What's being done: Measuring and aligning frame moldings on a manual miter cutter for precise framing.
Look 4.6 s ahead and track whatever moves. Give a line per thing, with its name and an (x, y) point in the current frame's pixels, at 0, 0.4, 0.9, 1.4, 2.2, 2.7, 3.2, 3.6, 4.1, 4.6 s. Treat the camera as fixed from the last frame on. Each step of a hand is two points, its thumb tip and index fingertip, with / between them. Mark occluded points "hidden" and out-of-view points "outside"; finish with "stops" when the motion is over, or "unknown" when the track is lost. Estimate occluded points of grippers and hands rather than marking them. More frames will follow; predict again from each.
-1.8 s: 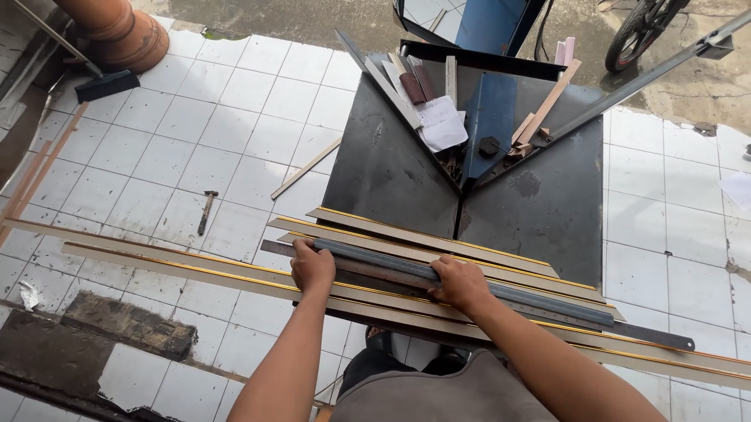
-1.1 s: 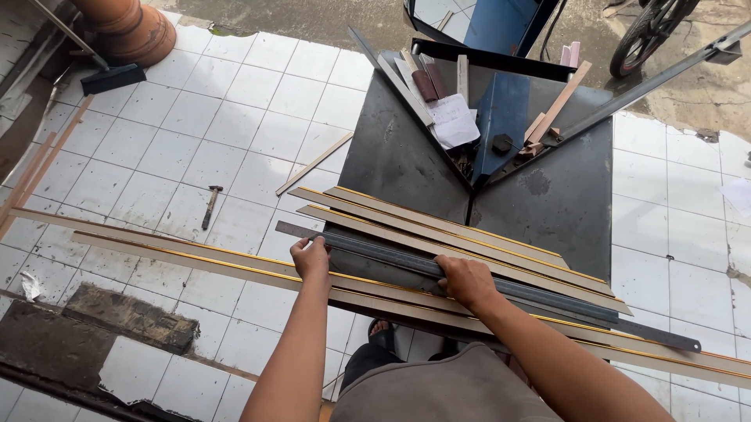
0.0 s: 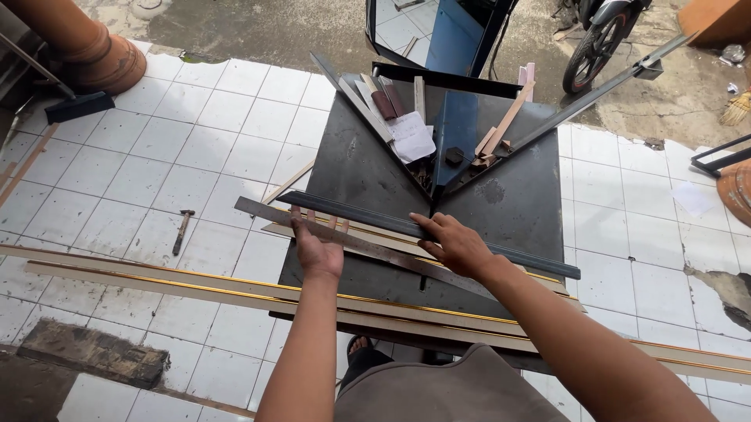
black and beige gold-edged molding: (428, 233) (404, 237) (403, 242) (397, 239) (416, 244) (407, 239) (381, 250) (385, 245) stops
long steel ruler: (440, 273) (425, 260) (440, 257) (460, 270) (451, 239) (446, 243) (472, 254) (468, 253) (467, 265) (464, 257)
black pen: hidden hidden hidden hidden (488, 292) (471, 228) (449, 245) (452, 243) (459, 257) (462, 252)
left hand: (289, 218)/(292, 206) (284, 215)/(309, 199) (283, 213)/(310, 198) (286, 217)/(312, 212) (298, 213)/(324, 216) (285, 215)/(314, 218) (259, 252)/(289, 243) (275, 236)/(289, 235) (269, 237)/(301, 240) (287, 231)/(294, 221)
right hand: (421, 240)/(414, 215) (394, 259)/(397, 216) (428, 258)/(400, 225) (428, 246)/(420, 238) (500, 302)/(499, 293) (466, 236)/(451, 224) (429, 251)/(448, 263) (432, 252)/(457, 263) (443, 265)/(462, 277) (443, 257)/(461, 271)

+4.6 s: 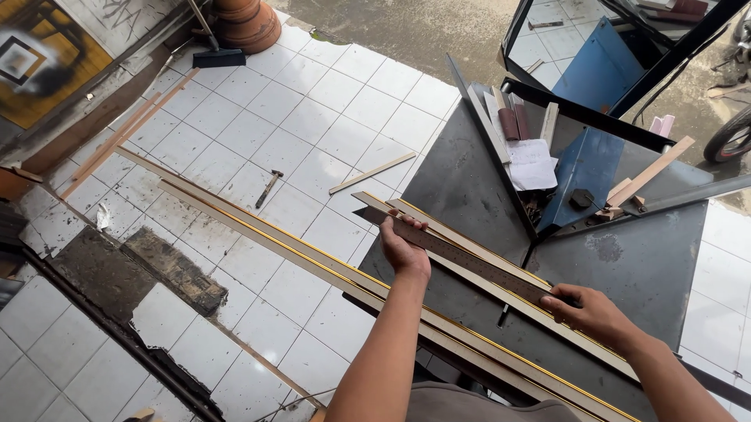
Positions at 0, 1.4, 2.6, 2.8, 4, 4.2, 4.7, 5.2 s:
black and beige gold-edged molding: (479, 261) (484, 255) (483, 252) (483, 252) (482, 249) (483, 250) (482, 249) (480, 231)
long steel ruler: (556, 304) (560, 295) (560, 296) (561, 296) (561, 293) (562, 294) (562, 292) (609, 288)
black pen: (563, 298) (573, 287) (574, 288) (573, 289) (574, 286) (574, 286) (571, 282) (606, 275)
left hand: (389, 220)/(397, 213) (384, 208)/(412, 211) (383, 206)/(412, 211) (389, 204)/(415, 210) (386, 201)/(415, 208) (386, 202)/(414, 207) (374, 200)/(401, 206) (352, 179)/(373, 182)
right hand: (540, 297)/(555, 317) (550, 291)/(566, 309) (550, 292)/(566, 310) (550, 290)/(565, 311) (551, 289)/(566, 307) (551, 289)/(567, 307) (546, 286)/(563, 305) (582, 268)/(578, 282)

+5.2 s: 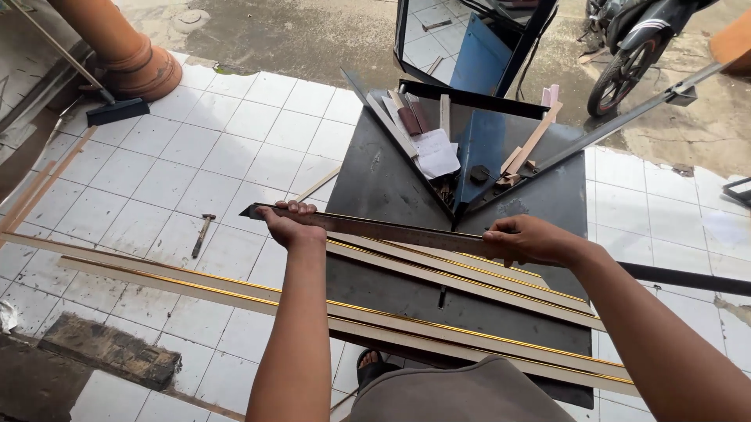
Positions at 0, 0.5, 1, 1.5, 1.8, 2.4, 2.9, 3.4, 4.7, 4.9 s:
black and beige gold-edged molding: (393, 227) (380, 227) (381, 230) (377, 232) (372, 234) stops
long steel ruler: (510, 250) (488, 249) (477, 246) (477, 246) (471, 246) (470, 246) (469, 247) stops
black pen: (509, 238) (538, 222) (548, 199) (543, 197) (537, 198) (536, 201) (536, 201) (535, 203) (539, 209) (540, 210)
left hand: (262, 208)/(283, 206) (241, 212)/(262, 206) (236, 219)/(256, 211) (229, 220)/(249, 221) (223, 227)/(243, 223) (222, 228)/(241, 224) (219, 228)/(239, 223) (219, 228)/(240, 223) (214, 235)/(235, 230) (215, 234)/(236, 231)
right hand: (486, 238)/(488, 251) (524, 208)/(506, 209) (547, 190)/(525, 204) (525, 211)/(522, 220) (515, 226)/(513, 221) (515, 229)/(512, 227) (515, 227)/(513, 226) (514, 228)/(512, 225) (515, 233)/(513, 230) (516, 236)/(514, 234)

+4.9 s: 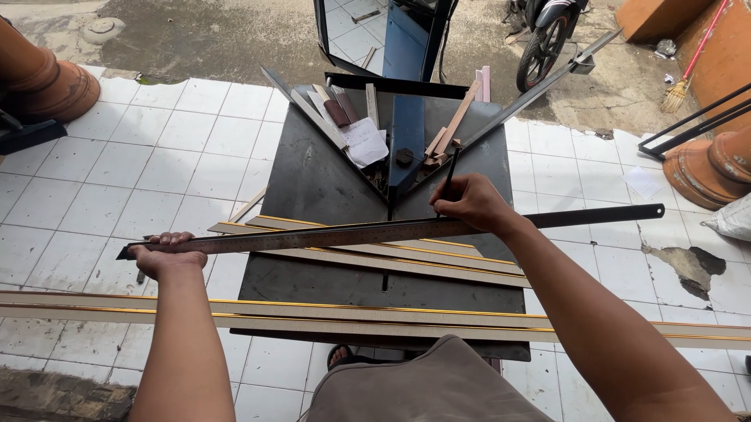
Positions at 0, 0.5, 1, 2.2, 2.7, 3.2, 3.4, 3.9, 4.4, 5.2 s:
black and beige gold-edged molding: (305, 231) (306, 235) (324, 263) (330, 266) (327, 268) (395, 128) (471, 130) (476, 172) (472, 169) (459, 148)
long steel ruler: (401, 231) (400, 240) (382, 280) (414, 287) stops
black pen: (448, 179) (457, 174) (443, 259) (417, 300) stops
left hand: (133, 249)/(155, 242) (134, 248)/(157, 243) (170, 250)/(195, 248) (333, 271)/(337, 257) (326, 278)/(336, 263) (374, 223)/(375, 210) (393, 252)/(391, 233) (409, 236)/(408, 231) (386, 229)/(387, 226) (383, 214)/(383, 212)
right hand: (433, 207)/(431, 206) (444, 184)/(437, 189) (441, 263)/(445, 268) (427, 306)/(418, 295) (413, 291)/(410, 272) (434, 243)/(433, 242) (452, 227)/(443, 218) (432, 222)/(428, 210) (436, 202)/(452, 186) (424, 190)/(437, 170)

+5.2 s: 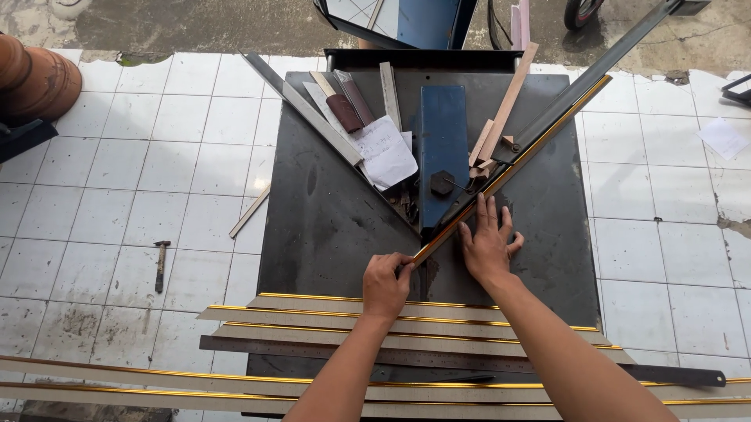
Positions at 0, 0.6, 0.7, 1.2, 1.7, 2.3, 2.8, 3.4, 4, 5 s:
black and beige gold-edged molding: (513, 169) (514, 175) (513, 174) (512, 175) (508, 151) (514, 166) (512, 178) (517, 183) (513, 175) (513, 172)
small dark molding offcut: hidden hidden hidden hidden hidden (402, 254) (340, 222) stops
left hand: (411, 266)/(411, 262) (412, 264)/(364, 231) (410, 264)/(362, 232) (407, 263)/(361, 230) (406, 238)/(360, 206) (402, 256)/(390, 235) (357, 244)/(346, 220) stops
right hand: (464, 223)/(480, 196) (462, 223)/(478, 200) (460, 225)/(480, 200) (455, 231)/(477, 204) (453, 207)/(476, 180) (453, 225)/(477, 198) (459, 240)/(475, 221) (454, 252)/(449, 234) (462, 229)/(458, 216) (458, 222)/(479, 197)

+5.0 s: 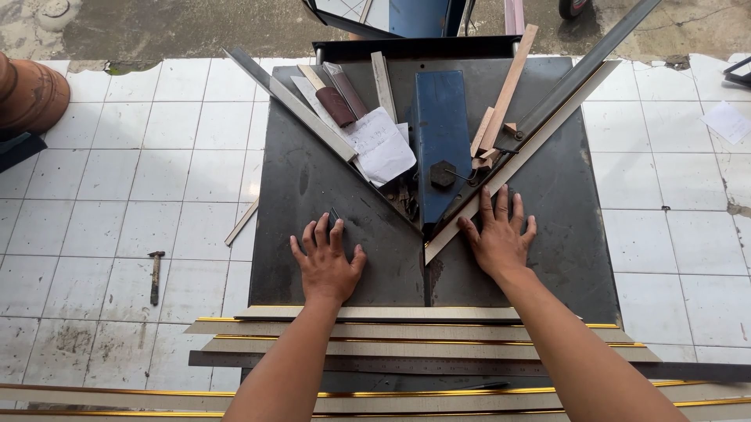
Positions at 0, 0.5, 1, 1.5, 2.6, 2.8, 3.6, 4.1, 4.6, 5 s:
black and beige gold-edged molding: (520, 161) (516, 142) (519, 158) (522, 164) (521, 156) (521, 157) (522, 155) (522, 141) (522, 160) (526, 162)
left hand: (356, 249)/(341, 226) (355, 228)/(341, 207) (356, 246)/(342, 224) (354, 246)/(340, 225) (355, 247)/(341, 224) (356, 248)/(341, 225) (359, 243)/(342, 220) (361, 226)/(344, 204) (356, 241)/(342, 220) (357, 241)/(341, 220)
right hand: (462, 217)/(484, 190) (459, 196)/(481, 170) (461, 215)/(484, 188) (457, 241)/(454, 221) (466, 214)/(480, 189) (464, 217)/(479, 191) (462, 214)/(478, 188) (464, 198)/(479, 173) (465, 225)/(483, 201) (453, 237)/(452, 232)

